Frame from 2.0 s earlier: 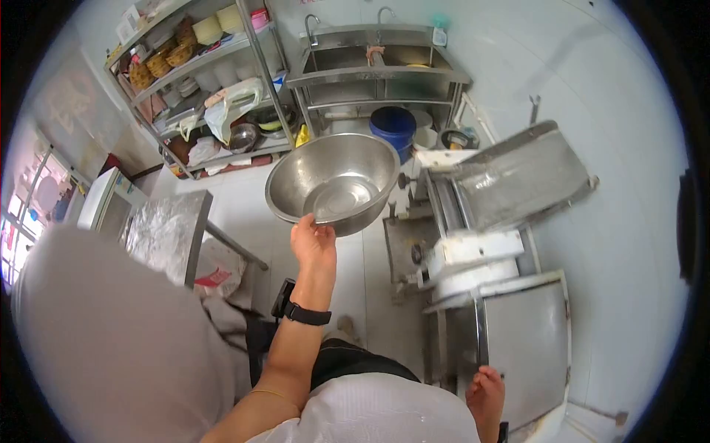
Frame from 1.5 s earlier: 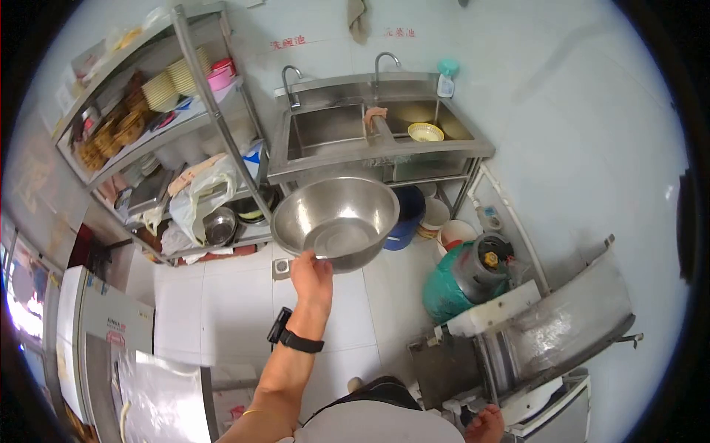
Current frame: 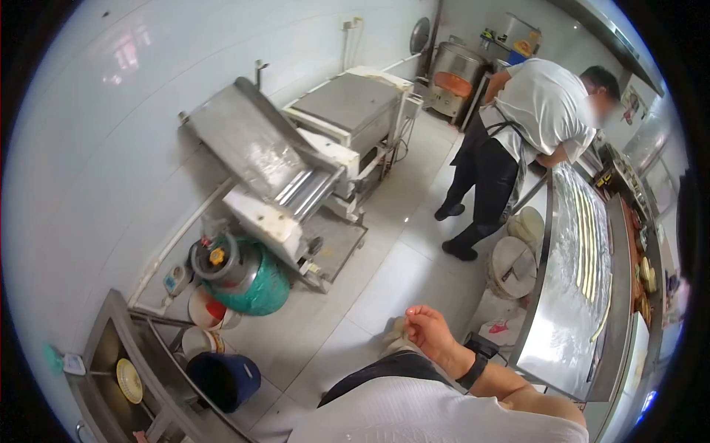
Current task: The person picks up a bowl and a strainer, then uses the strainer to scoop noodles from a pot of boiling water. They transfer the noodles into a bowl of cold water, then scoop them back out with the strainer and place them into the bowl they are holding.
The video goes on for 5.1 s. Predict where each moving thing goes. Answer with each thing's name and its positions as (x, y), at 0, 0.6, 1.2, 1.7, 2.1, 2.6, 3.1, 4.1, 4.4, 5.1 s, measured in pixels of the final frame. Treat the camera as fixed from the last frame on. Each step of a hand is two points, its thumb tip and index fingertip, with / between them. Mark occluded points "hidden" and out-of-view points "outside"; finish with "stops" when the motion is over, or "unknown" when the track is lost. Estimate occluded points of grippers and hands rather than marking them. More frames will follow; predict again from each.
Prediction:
yellow-rimmed patterned bowl: hidden hidden (547, 102) (547, 102) (547, 102) (547, 104) (550, 110) (497, 58) (493, 57) (488, 54)
steel ladle: hidden hidden hidden (511, 71) (511, 71) (511, 71) (511, 71) (511, 68) (515, 59) (500, 38)

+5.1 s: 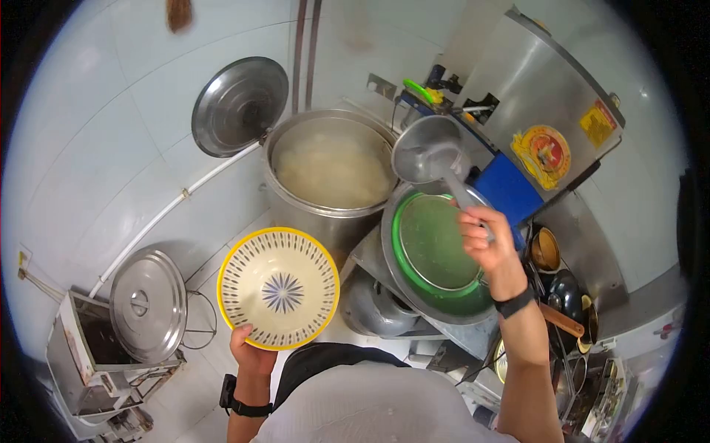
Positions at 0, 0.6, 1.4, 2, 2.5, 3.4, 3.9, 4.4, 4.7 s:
yellow-rimmed patterned bowl: (278, 288) (248, 281) (355, 307) (369, 289) (276, 243) (163, 240) (158, 200) (175, 162) (177, 162)
steel ladle: (429, 153) (437, 158) (553, 216) (543, 213) hidden hidden hidden hidden hidden
mesh strainer with wooden handle: (447, 253) (447, 253) (447, 253) (447, 253) (453, 213) (342, 184) (309, 175) (310, 163) (317, 161)
left hand: (249, 328)/(255, 298) (218, 316)/(228, 292) (324, 348)/(326, 330) (342, 336)/(337, 308) (236, 279)/(250, 253) (145, 276)/(155, 263) (137, 229)/(148, 220) (146, 184)/(162, 175) (149, 184)/(165, 175)
right hand: (472, 210)/(456, 203) (472, 252)/(476, 225) (544, 228)/(544, 232) (535, 289)/(529, 296) (505, 341)/(508, 334) (403, 195)/(405, 193) (346, 213)/(352, 213) (331, 220)/(336, 220) (333, 225)/(339, 224)

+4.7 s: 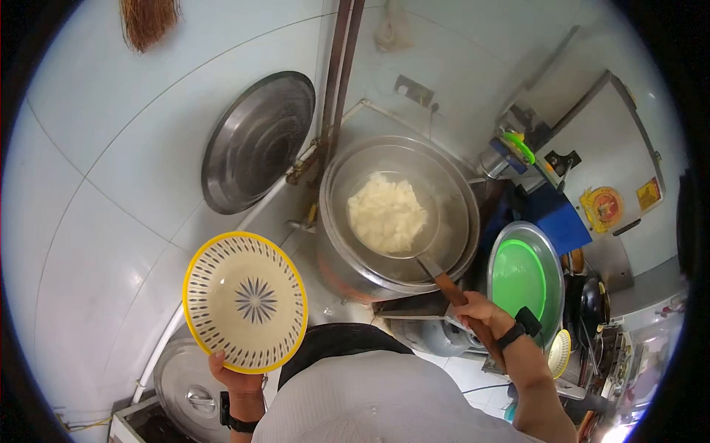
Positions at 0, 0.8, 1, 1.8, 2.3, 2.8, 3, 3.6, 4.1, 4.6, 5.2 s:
yellow-rimmed patterned bowl: (245, 301) (275, 284) (270, 285) (298, 316) (308, 321) (386, 327) (391, 328) (342, 308) (274, 320) stops
mesh strainer with wooden handle: (402, 227) (415, 231) (415, 232) (409, 233) (483, 250) (561, 291) (569, 292) (508, 207) (435, 240) (416, 257) (398, 233)
left hand: (222, 352)/(227, 317) (229, 316)/(248, 290) (225, 319)/(243, 295) (257, 367)/(272, 331) (268, 371)/(280, 333) (336, 369)/(354, 336) (339, 371)/(360, 337) (300, 353)/(316, 318) (251, 354)/(259, 333) (254, 352)/(262, 331) (256, 349)/(263, 329)
right hand: (453, 314)/(454, 309) (438, 344)/(442, 336) (439, 345)/(443, 337) (457, 355)/(456, 343) (499, 402)/(503, 391) (545, 401)/(554, 394) (551, 405)/(562, 395) (550, 338)/(558, 325) (491, 235)/(491, 234) (472, 286)/(479, 285) (445, 286)/(448, 287)

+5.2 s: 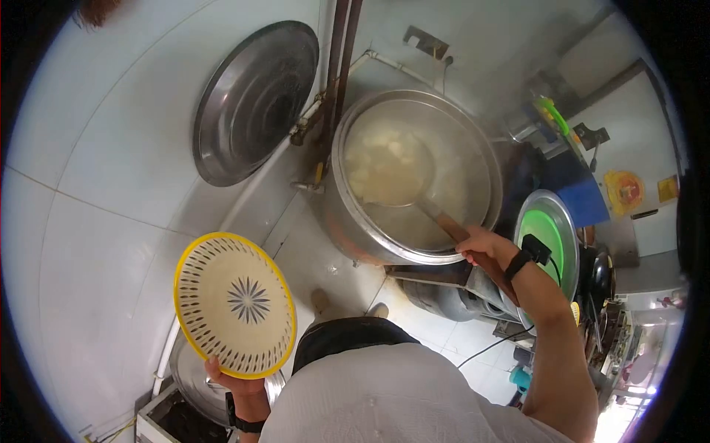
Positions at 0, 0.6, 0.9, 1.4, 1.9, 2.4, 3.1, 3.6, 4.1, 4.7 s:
yellow-rimmed patterned bowl: (235, 306) (245, 302) (251, 303) (252, 304) (269, 313) (372, 397) (348, 380) (242, 291) (232, 290) (245, 288)
mesh strainer with wooden handle: (396, 177) (418, 191) (439, 194) (446, 207) (530, 225) (606, 249) (617, 210) (437, 146) (408, 202) (413, 174)
left hand: (211, 354)/(219, 324) (214, 355)/(224, 318) (214, 356)/(223, 317) (213, 351)/(228, 316) (223, 370)/(242, 326) outside/(315, 419) outside/(286, 399) (210, 342)/(221, 307) stops
right hand: (456, 250)/(460, 251) (475, 286)/(480, 285) (485, 320)/(489, 315) (478, 338)/(478, 328) (520, 397)/(523, 385) (579, 394)/(590, 384) (585, 377)/(599, 368) (504, 168)/(504, 164) (486, 246)/(487, 245) (490, 271)/(493, 268)

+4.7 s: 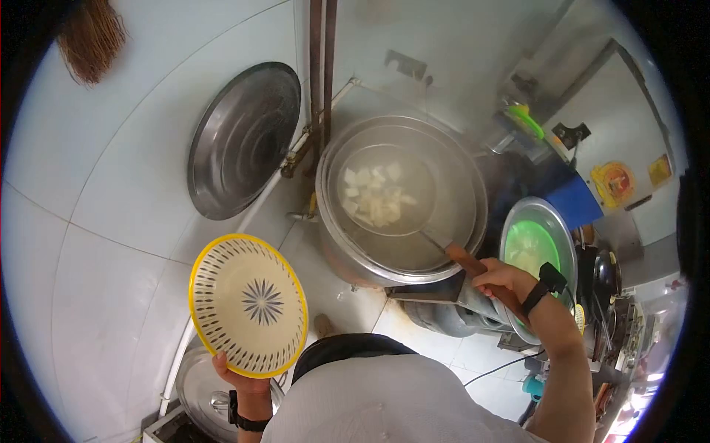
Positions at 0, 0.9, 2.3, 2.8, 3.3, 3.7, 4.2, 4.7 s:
yellow-rimmed patterned bowl: (248, 306) (232, 310) (274, 334) (361, 366) (383, 377) (325, 351) (254, 325) (252, 326)
mesh strainer with wooden handle: (396, 202) (395, 222) (451, 216) (586, 273) (603, 266) (572, 177) (436, 189) (400, 223)
left hand: (219, 350)/(229, 322) (216, 348)/(224, 324) (236, 384)/(250, 348) (291, 424)/(318, 383) (311, 440)/(340, 392) (248, 405)/(274, 364) (233, 368)/(241, 338) (235, 373)/(238, 345)
right hand: (474, 284)/(477, 282) (468, 269)/(467, 267) (493, 370)/(493, 360) (559, 412)/(566, 405) (576, 412)/(589, 403) (591, 367)/(606, 351) (488, 193)/(483, 184) (474, 264)/(482, 262)

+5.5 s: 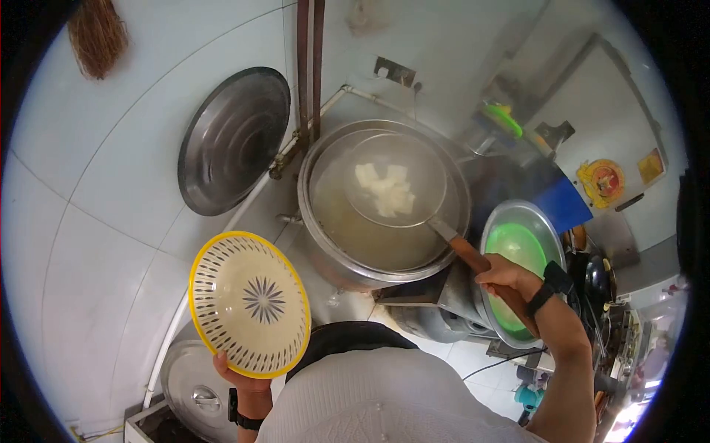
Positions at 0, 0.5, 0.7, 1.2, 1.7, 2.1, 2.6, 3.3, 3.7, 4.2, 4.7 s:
yellow-rimmed patterned bowl: (250, 305) (258, 300) (258, 300) (280, 317) (255, 296) (201, 329) (190, 348) (204, 331) (243, 392) (256, 404) (262, 417)
mesh strainer with wooden handle: (405, 192) (419, 219) (471, 244) (525, 299) (476, 184) (410, 173) (369, 237) (382, 229) (357, 205) (394, 234) (403, 236)
left hand: (221, 350)/(231, 319) (217, 342)/(232, 312) (215, 336)/(232, 307) (220, 347)/(251, 314) (217, 340)/(235, 306) (180, 372)/(188, 347) (180, 390)/(183, 366) (187, 379)/(193, 352) (237, 439)/(233, 411) outside/(239, 418) outside/(246, 428)
right hand: (477, 281)/(479, 276) (478, 364)/(479, 351) (493, 412)/(501, 395) (521, 439)/(536, 426) (558, 337)/(569, 320) (468, 184)/(462, 172) (440, 276)/(451, 275) (427, 253)/(434, 260) (408, 255)/(410, 254) (449, 330)/(449, 321) (442, 332)/(446, 324)

